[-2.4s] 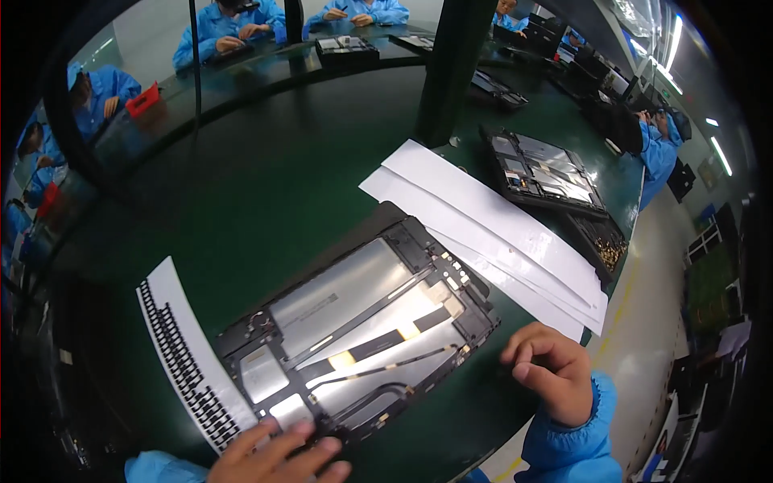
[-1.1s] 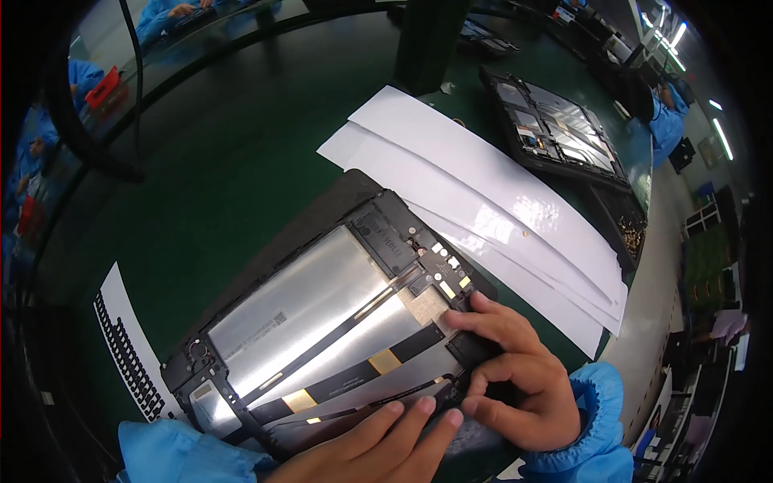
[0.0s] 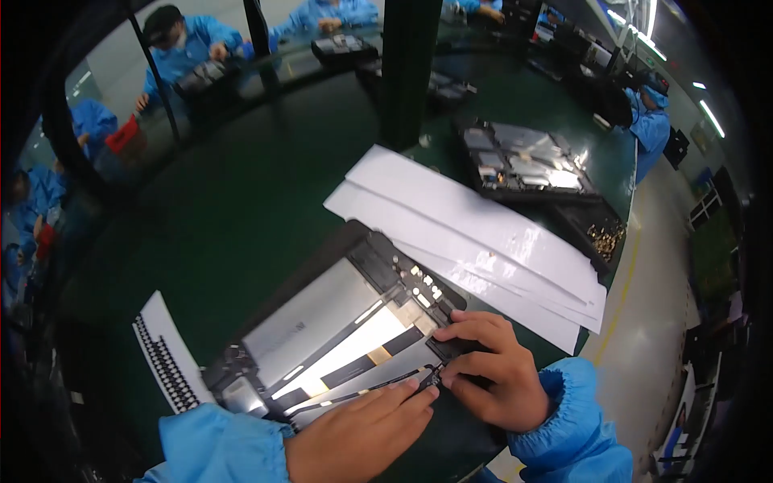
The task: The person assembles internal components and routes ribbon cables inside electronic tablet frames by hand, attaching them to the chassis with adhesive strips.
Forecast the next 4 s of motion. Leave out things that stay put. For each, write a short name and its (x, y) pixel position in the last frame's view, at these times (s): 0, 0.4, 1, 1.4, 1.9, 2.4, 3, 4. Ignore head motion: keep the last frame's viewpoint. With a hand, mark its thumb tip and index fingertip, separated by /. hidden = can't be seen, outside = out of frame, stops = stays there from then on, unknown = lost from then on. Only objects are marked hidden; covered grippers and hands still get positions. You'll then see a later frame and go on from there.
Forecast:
black tablet frame with silver panel: (338, 338) (347, 356) (380, 365) (524, 318) (556, 152) (582, 159) (541, 171) (545, 180)
black tablet frame with silver panel: (525, 161) (525, 161) (525, 161) (525, 161) (505, 161) (481, 163) (478, 193) (506, 223)
left hand: (406, 446)/(420, 415) (281, 335)/(264, 297) (317, 334)/(296, 282) (446, 315)/(422, 196) (470, 64)/(459, 62) (486, 147)/(485, 149) (452, 154)/(472, 166) (469, 138)/(454, 154)
right hand: (453, 384)/(451, 375) (429, 418)/(438, 385) (363, 457)/(400, 395) (522, 384)/(540, 320) (581, 182)/(581, 174) (613, 195)/(612, 188) (562, 185)/(566, 185) (569, 188)/(585, 199)

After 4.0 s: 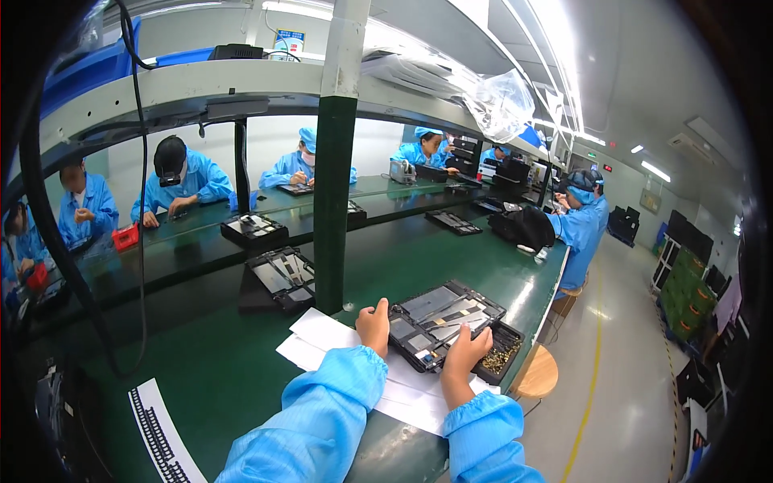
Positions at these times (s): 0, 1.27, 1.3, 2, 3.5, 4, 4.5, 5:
black tablet frame with silver panel: (285, 275) (266, 287) (267, 289) (211, 276) (323, 436) (330, 398) stops
white sheet of black adhesive strips: (161, 435) (161, 435) (161, 435) (161, 435) (206, 476) (218, 465) (217, 471) (213, 479)
left hand: (383, 299)/(377, 311) (232, 314)/(212, 300) (236, 315)/(214, 301) (198, 277)/(176, 259) outside/(190, 466) (204, 452)/(187, 425) (200, 444)/(186, 418) (190, 446)/(178, 421)
right hand: (464, 323)/(487, 326) (301, 298)/(310, 299) (303, 296)/(313, 298) (238, 303)/(247, 319) (388, 393)/(395, 393) (189, 401)/(196, 399) (179, 394)/(187, 388) (157, 372)/(174, 370)

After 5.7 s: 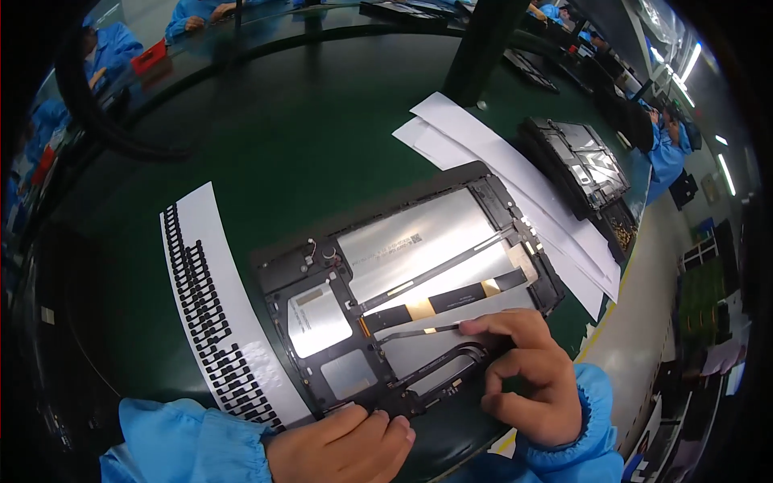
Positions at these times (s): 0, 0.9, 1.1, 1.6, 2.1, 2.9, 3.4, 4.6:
black tablet frame with silver panel: (405, 296) (405, 291) (406, 291) (406, 296) (405, 293) (395, 290) (395, 290) (428, 269)
white sheet of black adhesive strips: (217, 316) (217, 316) (217, 316) (217, 316) (217, 316) (234, 329) (250, 341) (219, 253)
left hand: (369, 462)/(403, 439) (408, 459)/(428, 424) (415, 450)/(426, 416) (411, 456)/(422, 419) (412, 449)/(417, 416) (236, 387)/(236, 363) (243, 337)/(209, 289) (457, 425)/(481, 383)
right hand: (493, 401)/(497, 393) (473, 401)/(482, 393) (480, 394)/(485, 387) (470, 402)/(468, 388) (470, 399)/(468, 391) (491, 357)/(490, 338) (212, 239)/(219, 234) (539, 344)/(544, 341)

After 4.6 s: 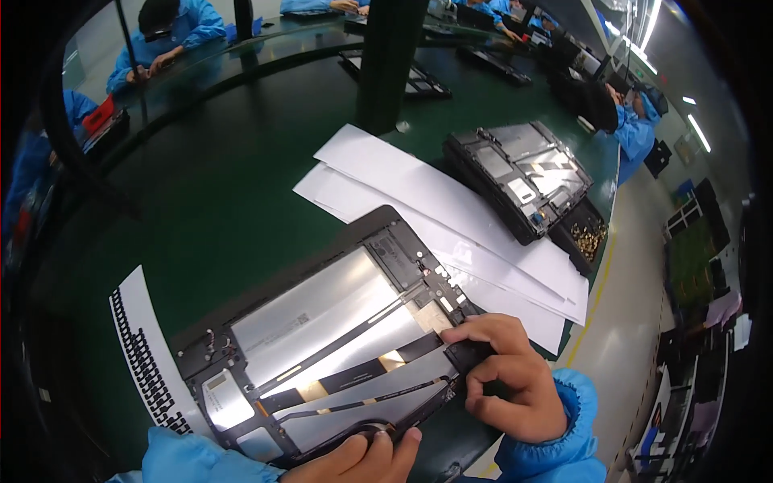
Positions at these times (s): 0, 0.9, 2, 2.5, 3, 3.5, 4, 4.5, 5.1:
black tablet frame with silver panel: (332, 344) (346, 338) (342, 337) (339, 337) (376, 358) (317, 363) (405, 307) (552, 166) (542, 163)
left hand: outside/(402, 452) outside/(413, 453) (431, 463)/(431, 433) (432, 465)/(429, 434) (294, 399)/(300, 323) (275, 331)/(259, 275) (285, 238)/(282, 223) (510, 141)/(488, 113) (480, 132)/(467, 98)
right hand: (475, 403)/(480, 399) (465, 403)/(472, 400) (466, 407)/(470, 392) (469, 403)/(472, 393) (466, 449)/(474, 423) (378, 429)/(391, 432) (474, 406)/(489, 356) (587, 190)/(582, 194) (560, 208)/(573, 192)

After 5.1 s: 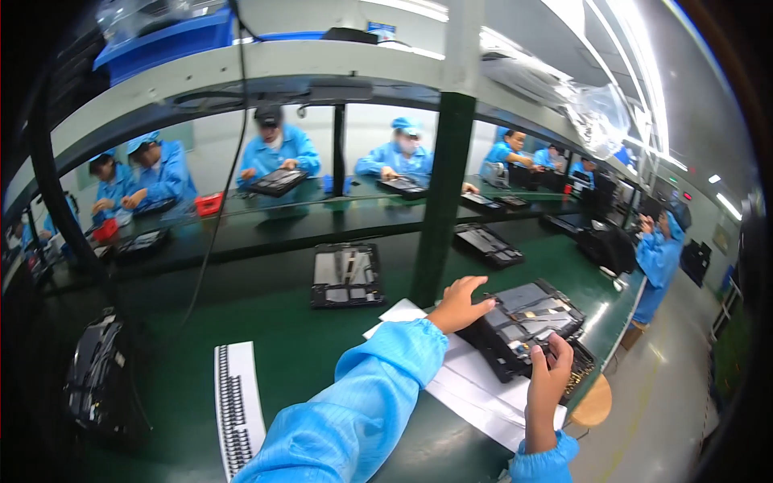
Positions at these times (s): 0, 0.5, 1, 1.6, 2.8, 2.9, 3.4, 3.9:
black tablet frame with silver panel: (347, 274) (340, 276) (299, 267) (314, 399) (331, 397) (331, 397) (331, 397) (327, 418)
white sheet of black adhesive strips: (239, 408) (239, 408) (239, 408) (239, 408) (222, 437) (226, 440) (219, 422) (219, 422)
left hand: (488, 303)/(482, 277) (312, 303)/(295, 297) (267, 269)/(265, 267) (278, 375)/(287, 359) (239, 437)/(226, 404) (237, 435)/(225, 404) (245, 477)/(250, 456) outside
right hand: (535, 351)/(549, 338) (379, 293)/(391, 290) (308, 279)/(311, 298) (459, 375)/(447, 368) (221, 378)/(227, 378) (220, 380)/(226, 379) (399, 460)/(401, 460) outside/(381, 482)

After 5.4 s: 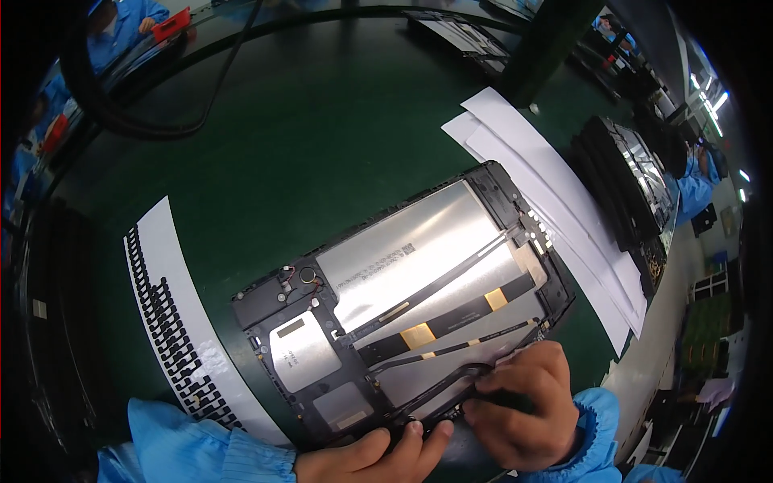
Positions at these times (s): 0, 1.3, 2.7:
black tablet frame with silver panel: (405, 308) (458, 278) (432, 284)
white sheet of black adhesive strips: (179, 326) (223, 382) (187, 279)
left hand: (404, 475)/(420, 440) (213, 349)/(182, 307) (470, 434)/(490, 396)
right hand: (480, 422)/(474, 408) (182, 267)/(190, 262) (553, 349)/(560, 344)

